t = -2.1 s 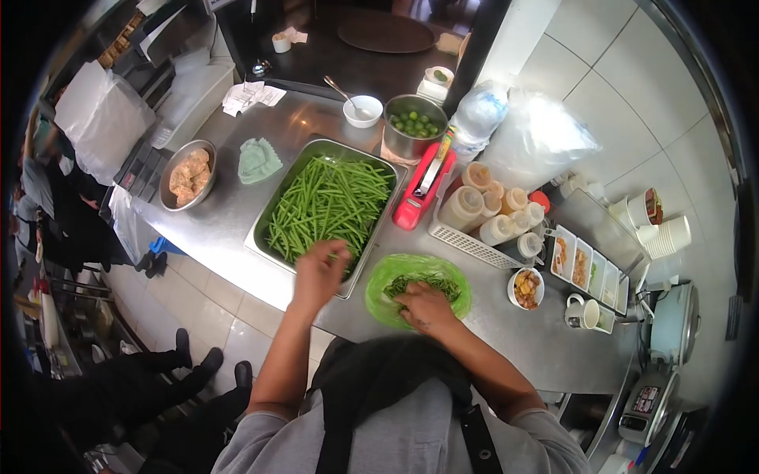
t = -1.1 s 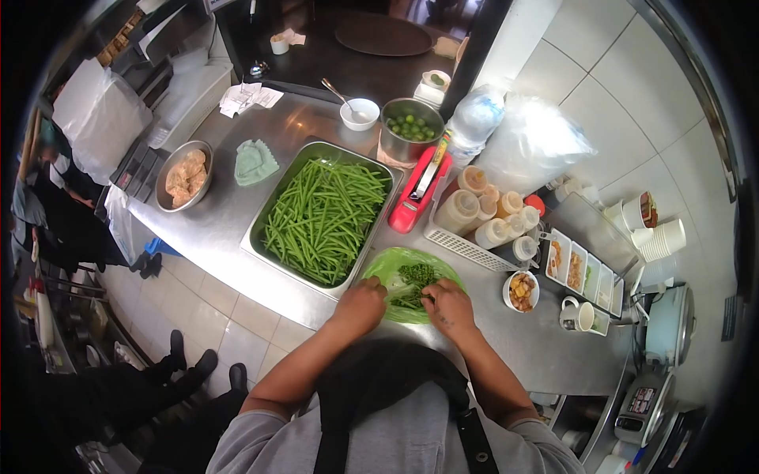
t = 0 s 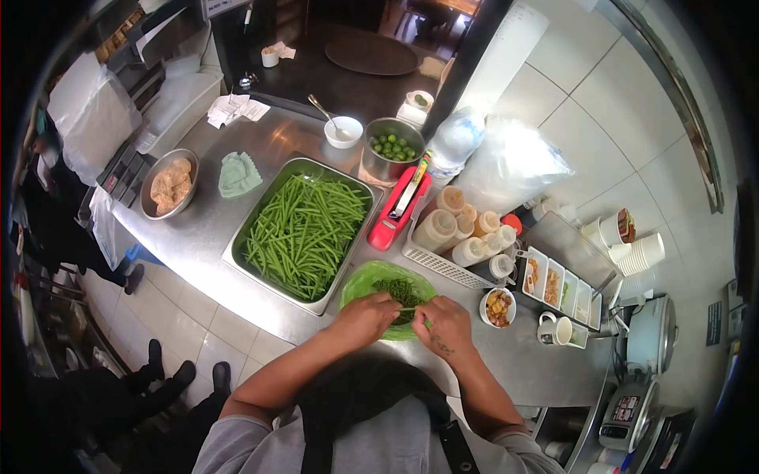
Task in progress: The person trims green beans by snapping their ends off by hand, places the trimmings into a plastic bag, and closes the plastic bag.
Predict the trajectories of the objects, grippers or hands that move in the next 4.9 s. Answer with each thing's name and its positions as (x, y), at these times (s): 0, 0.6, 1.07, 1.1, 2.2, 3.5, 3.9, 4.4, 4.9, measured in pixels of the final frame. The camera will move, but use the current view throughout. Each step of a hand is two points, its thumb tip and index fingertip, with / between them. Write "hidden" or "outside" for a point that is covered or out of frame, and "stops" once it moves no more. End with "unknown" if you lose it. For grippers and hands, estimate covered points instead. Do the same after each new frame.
green bean: (408, 309) (387, 302) (372, 285) (372, 285) hidden hidden hidden hidden hidden
green bean: hidden hidden hidden hidden hidden (405, 300) (385, 296) (372, 309) hidden
left hand: (395, 317)/(398, 310) (379, 288)/(386, 287) (360, 271)/(374, 271) (359, 271)/(374, 271) (384, 327)/(390, 317) (397, 309)/(400, 305) (371, 280)/(380, 279) (383, 305)/(391, 294) (301, 230)/(299, 212)
right hand: (422, 317)/(418, 311) (395, 308)/(394, 301) (392, 313)/(390, 311) (392, 313)/(390, 313) (404, 320)/(402, 312) (425, 294)/(418, 295) (401, 309)/(396, 306) (414, 292)/(411, 296) (396, 322)/(398, 307)

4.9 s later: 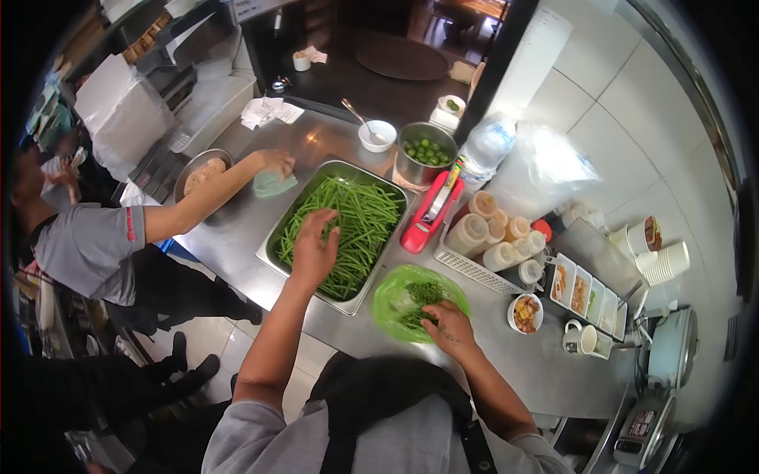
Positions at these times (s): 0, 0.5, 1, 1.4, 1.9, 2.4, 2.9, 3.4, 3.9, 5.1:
green bean: hidden hidden hidden (430, 308) (431, 303) (435, 303) (426, 305) (431, 296) (422, 297) (410, 303)
left hand: (336, 231)/(335, 212) (360, 242)/(359, 231) (396, 323)/(396, 314) (428, 316)/(434, 307) (417, 305)/(421, 298) (418, 307)/(422, 299) (414, 309)/(415, 303) (418, 308)/(420, 303) (414, 290)/(417, 286) (418, 308)/(421, 297)
right hand: (425, 324)/(428, 309) (422, 326)/(424, 319) (426, 325)/(429, 322) (433, 311)/(435, 305) (449, 313)/(447, 308) (453, 310)/(453, 309) (437, 308)/(438, 300) (446, 301)/(443, 306) (432, 311)/(430, 310) (430, 304)/(425, 308)

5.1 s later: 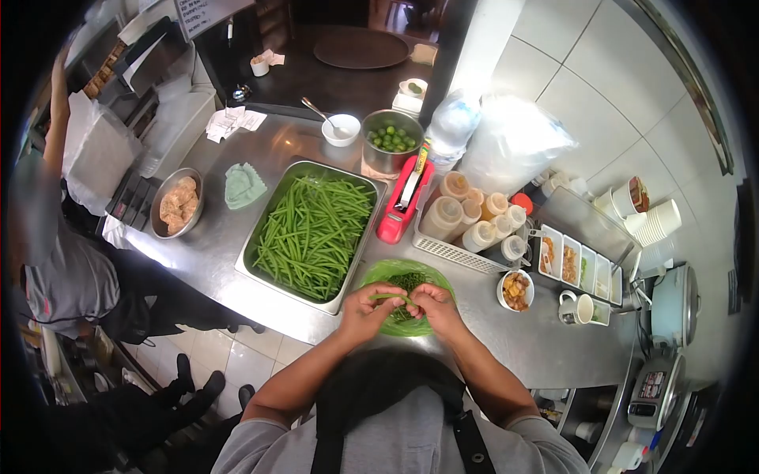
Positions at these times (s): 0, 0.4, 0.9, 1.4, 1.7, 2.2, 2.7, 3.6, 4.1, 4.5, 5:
left hand: (399, 301)/(401, 289) (320, 238)/(314, 217) (407, 314)/(411, 302) (406, 329)/(408, 319) (404, 324)/(405, 311) (396, 324)/(397, 315) (399, 318)/(398, 312) (404, 313)/(404, 305) (397, 290)/(399, 283) (397, 288)/(402, 283) (406, 296)/(405, 283)
right hand: (412, 294)/(407, 300) (412, 305)/(420, 306) (426, 313)/(429, 294) (450, 309)/(463, 296) (434, 312)/(434, 299) (448, 308)/(450, 294) (419, 312)/(416, 305) (422, 306)/(428, 306) (414, 309)/(413, 304) (417, 310)/(413, 313) (418, 303)/(421, 294)

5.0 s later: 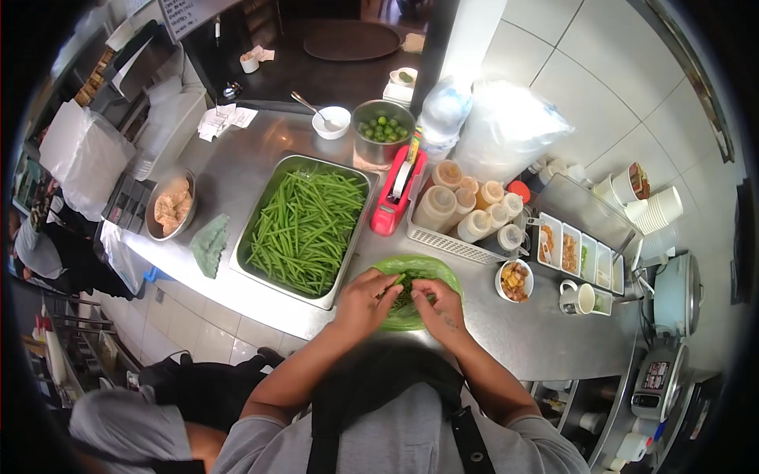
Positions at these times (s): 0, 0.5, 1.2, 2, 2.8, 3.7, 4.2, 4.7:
green bean: hidden hidden hidden hidden (411, 285) (416, 283) (393, 284) (381, 298)
left hand: (398, 289)/(397, 276) (404, 302)/(404, 290) (402, 305)/(401, 294) (400, 305)/(402, 288) (403, 289)/(412, 276) (406, 287)/(405, 283) (381, 268)/(382, 267) (394, 295)/(397, 287)
right hand: (413, 296)/(415, 287) (413, 294)/(410, 286) (417, 294)/(416, 294) (422, 291)/(421, 290) (420, 293)/(422, 286) (437, 276)/(438, 274) (411, 305)/(407, 300) (431, 272)/(428, 275)

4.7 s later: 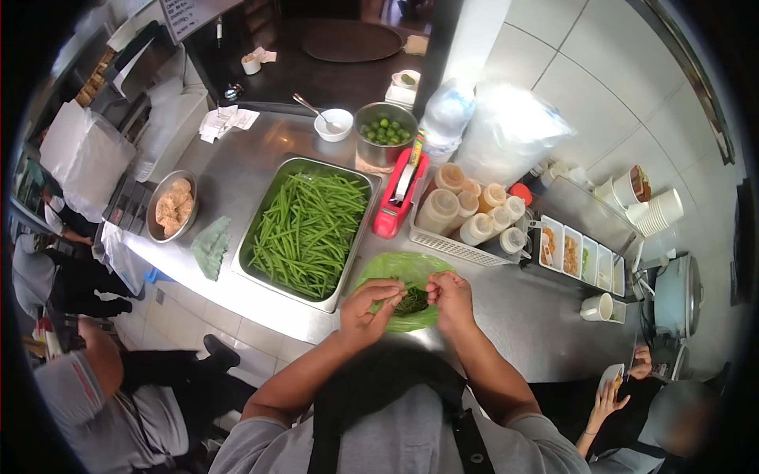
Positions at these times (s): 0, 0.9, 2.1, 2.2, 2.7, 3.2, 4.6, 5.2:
green bean: hidden hidden (413, 306) (406, 295) (404, 299) (355, 273) hidden hidden
left hand: (398, 298)/(400, 291) (390, 310)/(398, 295) (399, 309)/(399, 304) (398, 307)/(398, 305) (399, 299)/(400, 297) (362, 274)/(362, 274) (401, 314)/(402, 309) (407, 314)/(406, 310)
right hand: (434, 275)/(431, 279) (422, 319)/(426, 306) (439, 290)/(440, 291) (445, 284)/(445, 286) (413, 306)/(412, 305) (433, 288)/(430, 292) (420, 311)/(420, 307) (423, 300)/(426, 298)

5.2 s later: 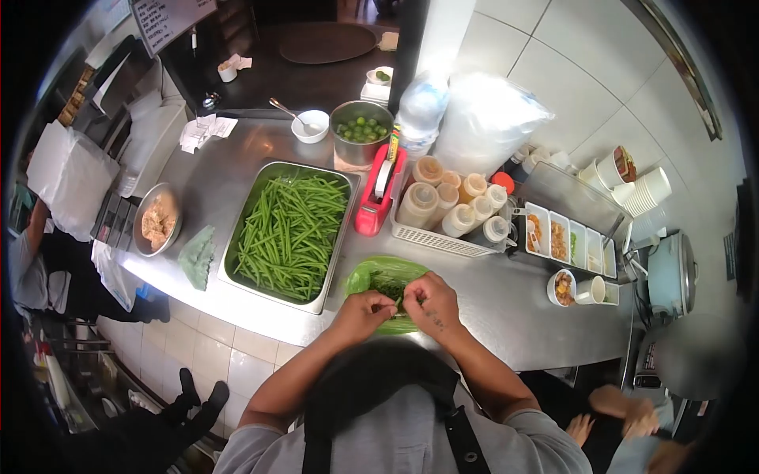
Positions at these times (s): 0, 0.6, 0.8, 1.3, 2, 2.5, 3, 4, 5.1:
green bean: hidden hidden hidden hidden hidden (401, 302) (397, 297) (350, 265) hidden
left hand: (393, 311)/(392, 306) (305, 251)/(300, 244) (303, 256)/(296, 248) (391, 308)/(393, 299) (393, 315)/(391, 311) (381, 308)/(379, 304) (373, 303)/(372, 297) (364, 277)/(368, 274) (290, 246)/(287, 238)
right hand: (408, 295)/(411, 293) (419, 306)/(421, 305) (421, 310)/(424, 308) (420, 311)/(421, 307) (420, 311)/(420, 306) (419, 309)/(417, 300) (424, 304)/(424, 301) (403, 305)/(408, 303) (411, 310)/(419, 308)

